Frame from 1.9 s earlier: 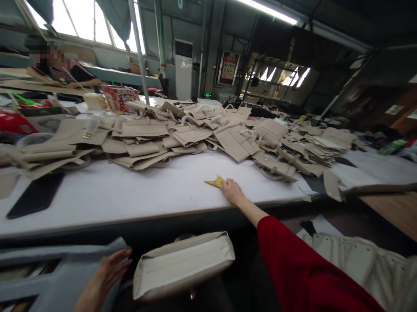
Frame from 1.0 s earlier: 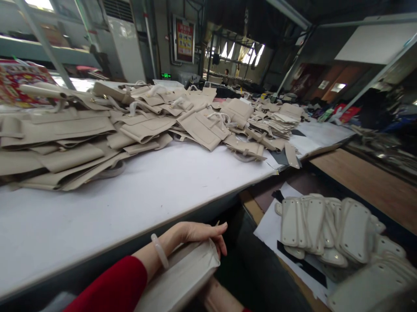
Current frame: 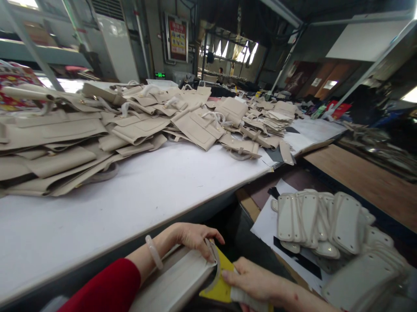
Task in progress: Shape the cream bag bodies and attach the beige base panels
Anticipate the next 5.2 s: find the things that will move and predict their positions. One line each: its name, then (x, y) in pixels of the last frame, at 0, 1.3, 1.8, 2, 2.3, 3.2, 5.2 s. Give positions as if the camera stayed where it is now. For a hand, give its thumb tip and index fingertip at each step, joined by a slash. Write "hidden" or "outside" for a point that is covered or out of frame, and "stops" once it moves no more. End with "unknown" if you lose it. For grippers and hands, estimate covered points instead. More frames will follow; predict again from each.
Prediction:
yellow notched shaping tool: (226, 283) (234, 252) (202, 228) (203, 228) (205, 228) (213, 230) (99, 283)
left hand: (203, 270)/(215, 245) (190, 231)/(197, 237) (192, 236)/(196, 249) (193, 238)/(196, 253) (192, 239)/(191, 250) (191, 237)/(194, 224) unknown
right hand: (209, 269)/(221, 294) (213, 239)/(208, 262) (184, 232)/(181, 245) unknown

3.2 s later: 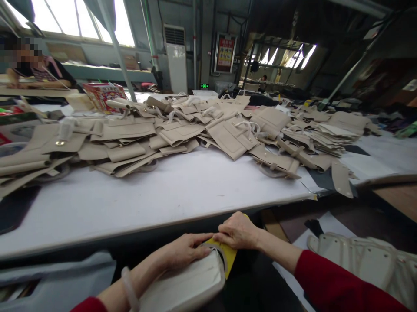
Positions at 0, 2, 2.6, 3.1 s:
yellow notched shaping tool: (225, 251) (122, 259) stops
cream bag body: (184, 284) hidden hidden (146, 280)
right hand: (205, 235)/(218, 237) (67, 296)/(103, 265) (72, 300)/(103, 268) (76, 291)/(107, 269)

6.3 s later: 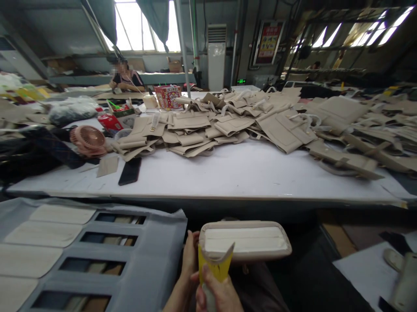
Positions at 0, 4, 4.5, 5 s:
yellow notched shaping tool: (214, 272) (271, 170) stops
beige base panel with feet: hidden (269, 253) (253, 250) (249, 243)
right hand: (198, 259)/(186, 274) (320, 250)/(306, 249) (286, 232)/(282, 244) (283, 228)/(282, 242)

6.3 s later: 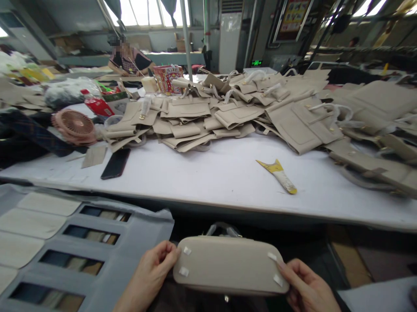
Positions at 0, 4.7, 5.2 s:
cream bag body: (227, 293) hidden (215, 294)
beige base panel with feet: (229, 265) hidden (232, 246)

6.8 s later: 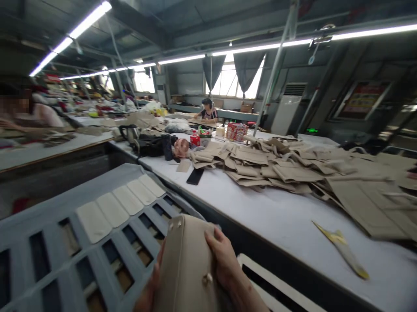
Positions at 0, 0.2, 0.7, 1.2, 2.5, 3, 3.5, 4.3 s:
cream bag body: (199, 269) (192, 287) (198, 302) (199, 308) outside (205, 305) (202, 290) outside
beige base panel with feet: (171, 267) (190, 280) (196, 291) (200, 299) outside hidden hidden outside
left hand: (153, 255)/(168, 242) (158, 267)/(165, 246) (179, 274)/(176, 255) (185, 288)/(182, 264) (178, 269)/(194, 253) (185, 273)/(191, 261) (174, 257)/(188, 253) (187, 268)/(192, 253)
right hand: (198, 228)/(199, 221) (200, 256)/(197, 242) (196, 272)/(191, 265) (203, 277)/(197, 274) (204, 271)/(197, 265) unknown

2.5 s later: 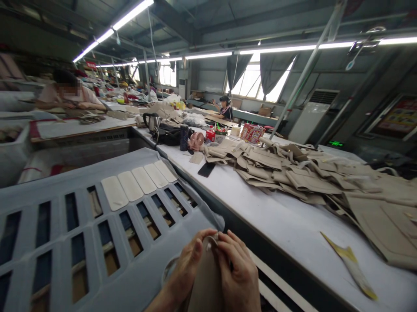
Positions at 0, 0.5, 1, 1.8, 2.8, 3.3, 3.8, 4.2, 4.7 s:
cream bag body: (203, 286) (209, 273) (206, 262) (189, 300) (194, 306) (183, 303) (202, 301) (197, 292) (203, 301)
beige base panel with feet: (206, 279) hidden hidden (201, 285) (196, 288) (189, 277) (202, 287) (199, 282) (204, 288)
left hand: (189, 238)/(203, 231) (194, 244)/(198, 238) (185, 229)/(196, 230) (197, 240)/(200, 231) (194, 239)/(188, 227) (162, 232)/(151, 215) unknown

